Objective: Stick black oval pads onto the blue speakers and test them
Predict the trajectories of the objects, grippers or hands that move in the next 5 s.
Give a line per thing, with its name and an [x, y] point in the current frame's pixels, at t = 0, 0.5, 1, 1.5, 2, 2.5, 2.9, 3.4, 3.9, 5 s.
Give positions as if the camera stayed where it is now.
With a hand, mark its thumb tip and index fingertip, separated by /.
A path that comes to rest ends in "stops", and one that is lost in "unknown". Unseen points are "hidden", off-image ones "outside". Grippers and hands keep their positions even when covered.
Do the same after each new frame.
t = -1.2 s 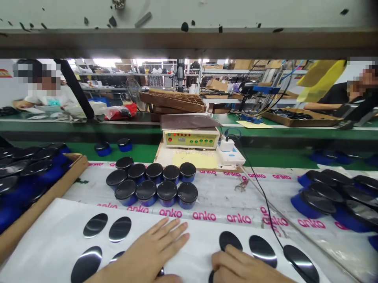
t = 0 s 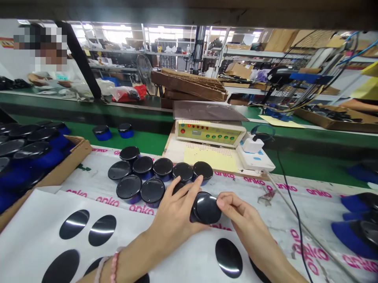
black oval pad: [229, 258] [229, 258] [229, 258] [229, 258] [230, 267] [242, 274] [215, 163] [205, 173] stops
left hand: [211, 223]/[204, 177] [210, 222]/[204, 178] [210, 224]/[207, 180] [214, 224]/[209, 183] [208, 216]/[220, 201] [209, 219]/[216, 199] [207, 181]/[203, 150] [206, 186]/[206, 147] [206, 187]/[205, 149] [207, 187]/[210, 151]
right hand: [219, 199]/[222, 213] [214, 198]/[218, 210] [216, 198]/[220, 209] [215, 198]/[219, 202] outside [272, 231]/[277, 229] [226, 156]/[227, 165] [215, 166]/[216, 173] [213, 166]/[216, 174] [204, 170]/[209, 163]

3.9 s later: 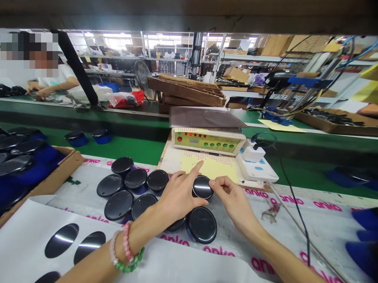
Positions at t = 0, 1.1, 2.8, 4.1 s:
black oval pad: hidden hidden [241, 268] [170, 222]
left hand: [204, 203]/[202, 161] [205, 203]/[207, 163] [174, 245]/[169, 202] [176, 237]/[168, 192]
right hand: [210, 180]/[214, 188] [201, 185]/[207, 175] [243, 263]/[252, 264] [178, 208]/[184, 218]

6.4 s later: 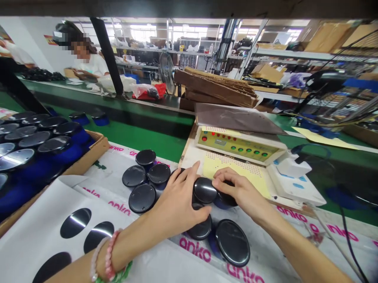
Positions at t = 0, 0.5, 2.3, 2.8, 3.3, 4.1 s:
black oval pad: hidden hidden hidden hidden [209, 231] [165, 216]

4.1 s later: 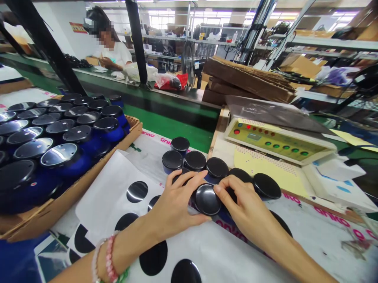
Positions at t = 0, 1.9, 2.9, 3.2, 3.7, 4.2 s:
black oval pad: [187, 273] [187, 273] [222, 163] [219, 167] stops
left hand: [206, 216]/[208, 174] [206, 213]/[224, 199] [219, 181]/[223, 143] [221, 181]/[220, 142] [219, 178]/[220, 144] [220, 178]/[220, 145]

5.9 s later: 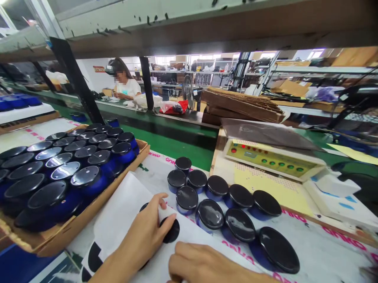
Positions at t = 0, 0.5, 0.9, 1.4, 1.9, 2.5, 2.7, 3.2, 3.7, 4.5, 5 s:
black oval pad: [178, 229] [195, 188] [188, 200] stops
black oval pad: [170, 230] [170, 230] [170, 230] [170, 230] [170, 230] [170, 230] [170, 230] [163, 235] [173, 236] [198, 177] [197, 178]
left hand: [171, 211]/[169, 197] [188, 215]/[185, 187] [189, 215]/[185, 190] [188, 215]/[184, 190] [188, 215]/[185, 191] [191, 216]/[197, 193] [170, 202]/[177, 187] [149, 205]/[153, 200] [157, 200]/[158, 191] [178, 188]/[179, 167] [178, 188]/[179, 167]
right hand: outside/[172, 281] [198, 177]/[203, 187] [193, 187]/[195, 197] [192, 188]/[195, 198] [192, 189]/[194, 196] [198, 187]/[200, 192] [189, 234]/[180, 235] [165, 249]/[157, 235] [181, 221]/[183, 226] [200, 169]/[205, 173] [200, 169]/[205, 174]

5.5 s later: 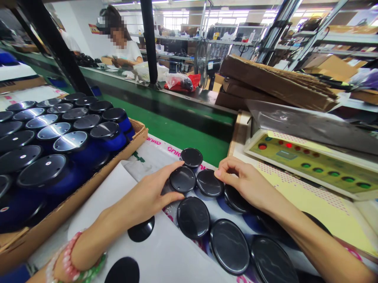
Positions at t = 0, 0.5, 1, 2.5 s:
black oval pad: [210, 182] [209, 182] [206, 194] hidden
black oval pad: [141, 228] [141, 228] [141, 228] [159, 226]
left hand: [181, 193]/[184, 163] [181, 193]/[184, 162] [111, 208]/[119, 204] [136, 208]/[138, 198]
right hand: [215, 171]/[221, 177] [213, 172]/[216, 172] [158, 224]/[141, 225] [170, 218]/[169, 224]

